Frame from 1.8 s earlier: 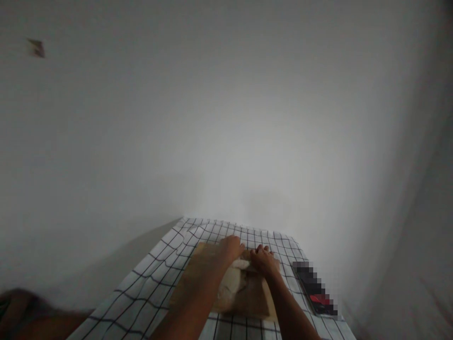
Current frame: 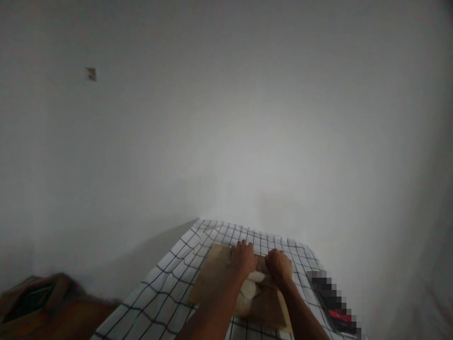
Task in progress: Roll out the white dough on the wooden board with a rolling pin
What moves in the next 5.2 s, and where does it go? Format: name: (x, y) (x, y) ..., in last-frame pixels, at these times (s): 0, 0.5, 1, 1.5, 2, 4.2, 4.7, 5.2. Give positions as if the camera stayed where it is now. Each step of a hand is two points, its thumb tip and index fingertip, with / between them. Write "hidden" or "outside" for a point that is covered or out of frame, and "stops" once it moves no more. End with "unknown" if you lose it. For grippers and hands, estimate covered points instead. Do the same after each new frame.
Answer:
light wooden rolling pin: (259, 277) (260, 276) (261, 280) (262, 280) (261, 279) (256, 258) stops
left hand: (257, 257)/(253, 250) (255, 252)/(256, 255) (256, 255)/(257, 246) (259, 259)/(263, 253) (249, 265)/(249, 264) (256, 234)/(250, 240) unknown
right hand: (270, 255)/(271, 258) (274, 252)/(268, 256) (275, 254)/(271, 253) (272, 266)/(269, 267) (272, 274)/(269, 275) unknown

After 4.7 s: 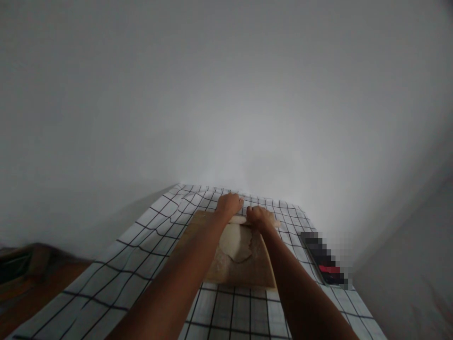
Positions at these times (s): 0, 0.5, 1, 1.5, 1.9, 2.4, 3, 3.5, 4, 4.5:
light wooden rolling pin: (244, 224) (244, 226) (245, 231) (248, 237) (250, 238) (250, 237) (250, 231) (251, 224) stops

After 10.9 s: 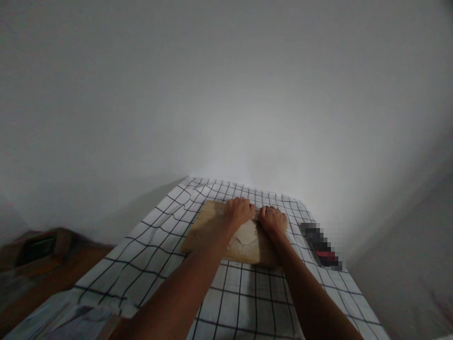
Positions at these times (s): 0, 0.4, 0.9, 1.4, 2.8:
light wooden rolling pin: (256, 216) (256, 216) (256, 216) (256, 216) (254, 225)
left hand: (251, 204)/(247, 206) (251, 204)/(247, 206) (251, 204)/(247, 207) (251, 204)/(247, 206) (252, 214)/(250, 215)

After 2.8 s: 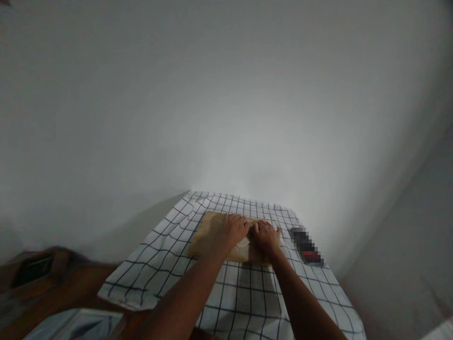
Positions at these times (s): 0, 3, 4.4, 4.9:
left hand: (247, 221)/(245, 223) (249, 219)/(246, 218) (251, 230)/(249, 225) (253, 219)/(247, 221)
right hand: (256, 224)/(255, 228) (264, 223)/(263, 223) (268, 229)/(267, 232) (268, 222)/(269, 225)

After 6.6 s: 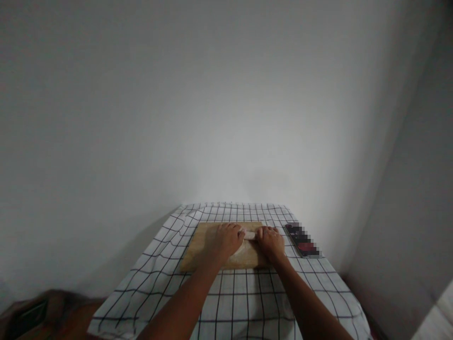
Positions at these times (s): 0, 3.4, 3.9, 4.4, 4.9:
light wooden rolling pin: (250, 235) (245, 232) (246, 238) (246, 243) (246, 249)
left hand: (244, 230)/(243, 230) (236, 225)/(236, 225) (236, 231)/(236, 231) (235, 240)/(236, 235) (233, 256)/(237, 241)

